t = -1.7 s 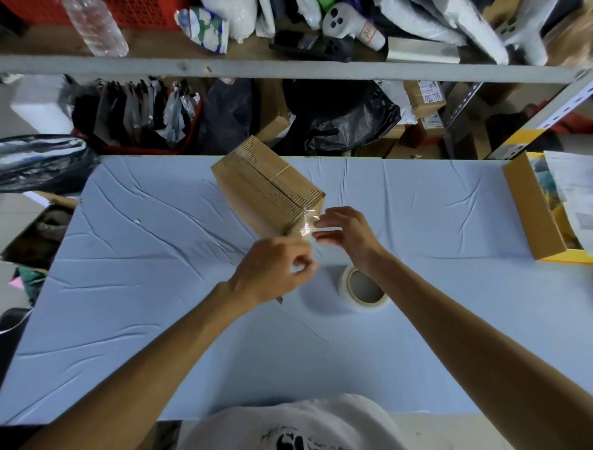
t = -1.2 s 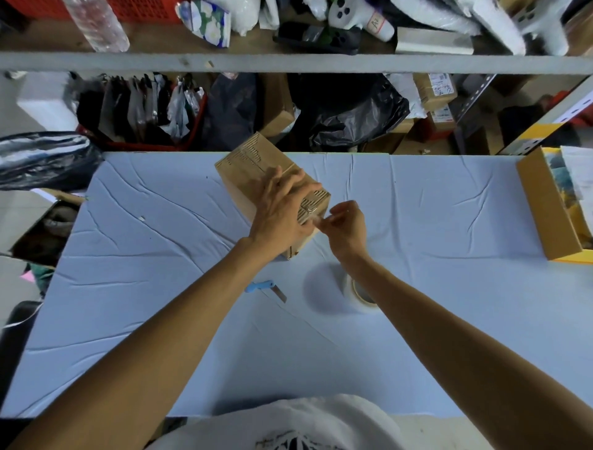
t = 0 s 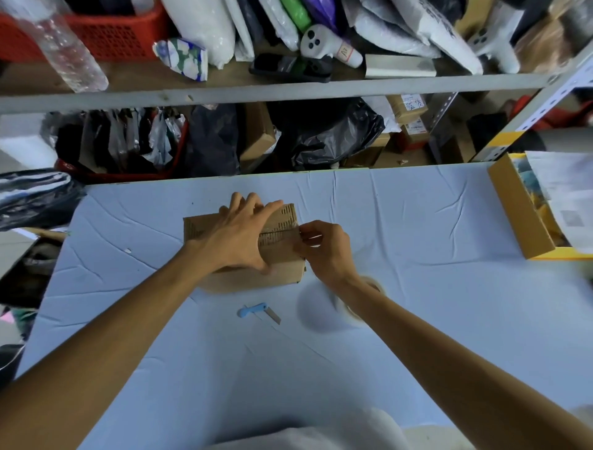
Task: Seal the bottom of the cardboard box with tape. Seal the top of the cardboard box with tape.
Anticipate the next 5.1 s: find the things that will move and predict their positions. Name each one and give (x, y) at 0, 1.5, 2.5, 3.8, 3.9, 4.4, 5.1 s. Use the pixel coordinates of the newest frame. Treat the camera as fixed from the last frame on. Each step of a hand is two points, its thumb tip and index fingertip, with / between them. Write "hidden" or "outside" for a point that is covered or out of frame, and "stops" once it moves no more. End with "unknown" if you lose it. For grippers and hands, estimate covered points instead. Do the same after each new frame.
roll of clear tape: (361, 300) (334, 202) (335, 199) (334, 196) (335, 194) (333, 191) (338, 197)
left hand: (275, 271)/(281, 199) (318, 189)/(308, 173) (301, 191)/(302, 188) (299, 192)/(297, 197) (297, 189)/(298, 198) (294, 177)/(298, 189) (309, 188)/(306, 170)
right hand: (297, 244)/(295, 233) (327, 232)/(329, 219) (325, 226)/(329, 215) (323, 227)/(329, 217) (323, 226)/(329, 215) (323, 226)/(335, 223) (322, 225)/(338, 226)

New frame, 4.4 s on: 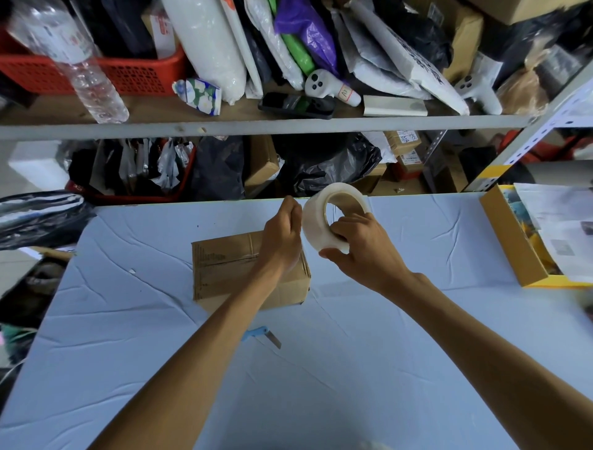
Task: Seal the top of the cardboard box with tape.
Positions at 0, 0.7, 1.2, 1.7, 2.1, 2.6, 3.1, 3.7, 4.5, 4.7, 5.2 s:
roll of clear tape: (335, 218) (340, 223) (340, 227) (332, 228) (328, 230) (329, 228) (328, 222) (333, 220) (320, 235) (325, 236) (331, 237)
left hand: (299, 204)/(302, 215) (313, 214)/(310, 198) (319, 208)/(319, 199) (324, 219)/(308, 196) (329, 229)/(312, 206) (328, 229)/(305, 214) (325, 225)/(305, 197) (328, 219)/(302, 202) (323, 225)/(319, 228) (318, 231)/(324, 227) (316, 229)/(330, 216)
right hand: (325, 250)/(337, 247) (324, 250)/(340, 250) (327, 255)/(335, 246) (322, 252)/(328, 248) (323, 255)/(326, 248) (322, 258)/(330, 253) (321, 252)/(329, 248) (322, 255)/(329, 248) (338, 256)/(336, 212) (345, 256)/(341, 212) (355, 250)/(351, 208)

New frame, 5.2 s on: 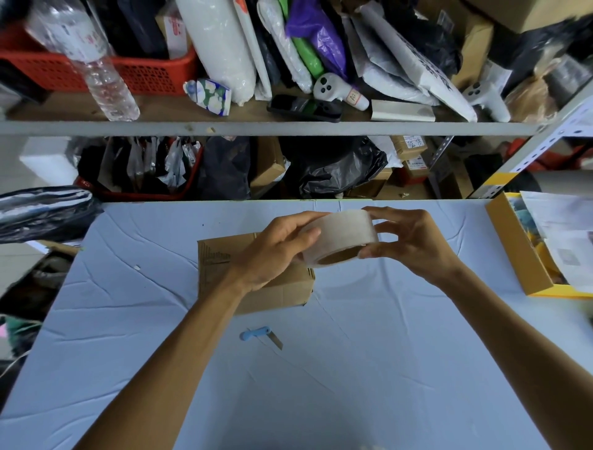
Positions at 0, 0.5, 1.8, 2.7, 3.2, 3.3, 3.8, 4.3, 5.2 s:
roll of clear tape: (337, 238) (350, 245) (353, 234) (352, 230) (347, 233) (349, 230) (351, 231) stops
left hand: (323, 230)/(337, 218) (324, 229)/(336, 235) (327, 223)/(336, 213) (322, 215)/(333, 210) (308, 221)/(326, 220) (319, 208)/(331, 215) (319, 210)/(332, 212) (317, 219)/(329, 226) (323, 212)/(343, 214)
right hand: (361, 253)/(358, 211) (365, 247)/(357, 218) (371, 241)/(368, 207) (367, 236)/(365, 200) (367, 237)/(362, 200) (366, 235)/(361, 199) (367, 235)/(362, 199) (368, 237)/(362, 201) (373, 235)/(365, 197)

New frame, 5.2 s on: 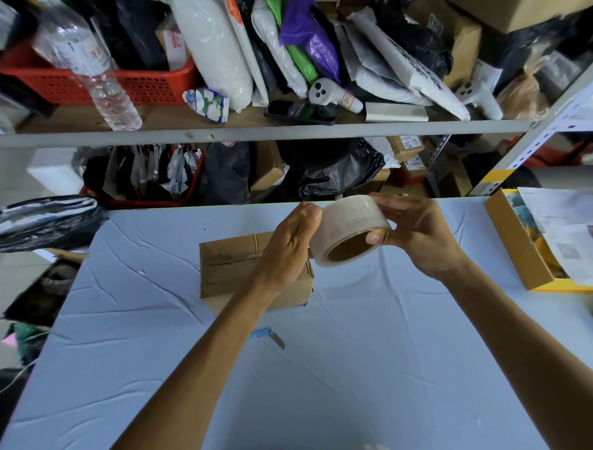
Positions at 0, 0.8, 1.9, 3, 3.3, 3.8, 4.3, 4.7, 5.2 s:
roll of clear tape: (348, 230) (348, 229) (346, 216) (354, 216) (358, 210) (361, 206) (359, 208) (364, 202) (366, 210)
left hand: (317, 210)/(337, 210) (314, 209)/(329, 215) (302, 200)/(304, 211) (311, 202)/(309, 212) (300, 191)/(310, 205) (314, 188)/(317, 201) (309, 194)/(315, 204) (313, 188)/(318, 182) (330, 184)/(316, 182)
right hand: (366, 231)/(357, 194) (365, 233)/(358, 197) (347, 236)/(355, 188) (352, 234)/(369, 189) (355, 231)/(373, 184) (358, 224)/(380, 180) (356, 225)/(379, 180) (382, 216)/(385, 182) (396, 198)/(378, 194)

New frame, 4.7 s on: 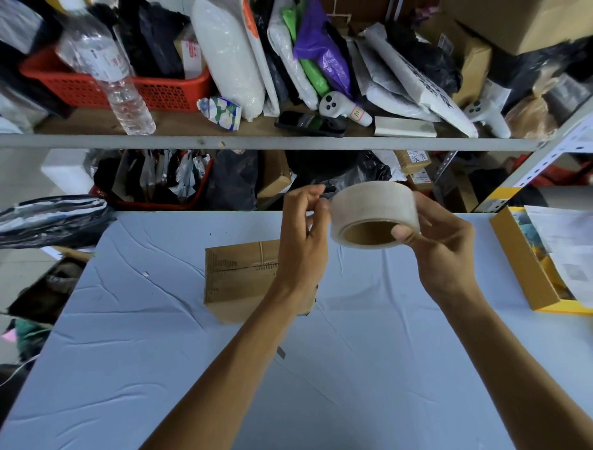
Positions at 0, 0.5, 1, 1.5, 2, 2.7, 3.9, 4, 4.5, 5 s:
roll of clear tape: (372, 215) (374, 224) (371, 238) (380, 234) (373, 241) (375, 237) (372, 239) (373, 236) (373, 260) (361, 254)
left hand: (322, 200)/(327, 194) (340, 196)/(326, 195) (330, 217)/(332, 212) (347, 224)/(335, 206) (341, 236)/(330, 214) (346, 239)/(337, 235) (305, 182)/(313, 191) (303, 177)/(309, 185) (306, 200)/(291, 196) (292, 196)/(287, 176)
right hand: (389, 230)/(393, 197) (404, 213)/(386, 208) (382, 215)/(373, 229) (384, 217)/(376, 225) (382, 219)/(374, 226) (385, 215)/(377, 219) (354, 233)/(394, 246) (350, 233)/(392, 244) (346, 252)/(376, 265) (357, 250)/(353, 245)

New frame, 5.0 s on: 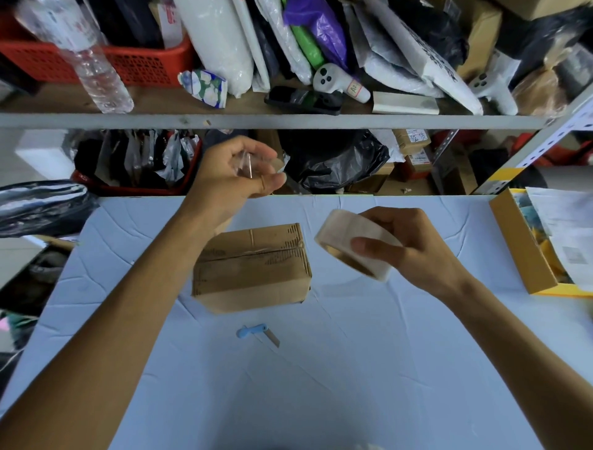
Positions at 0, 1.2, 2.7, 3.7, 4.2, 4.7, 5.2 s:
roll of clear tape: (357, 244) (336, 340) (339, 324) (337, 300) (343, 312) (347, 331) (350, 342)
left hand: (282, 181)/(276, 159) (306, 223)/(300, 207) (304, 228)/(295, 226) (295, 261)/(303, 246) (302, 263)/(313, 255) (314, 266)/(317, 264) (310, 257)/(312, 257)
right hand: (353, 240)/(349, 234) (325, 300)/(331, 324) (321, 292)/(331, 308) (325, 274)/(332, 266) (324, 278)/(327, 272) (322, 309)/(326, 301) (325, 301)/(328, 309)

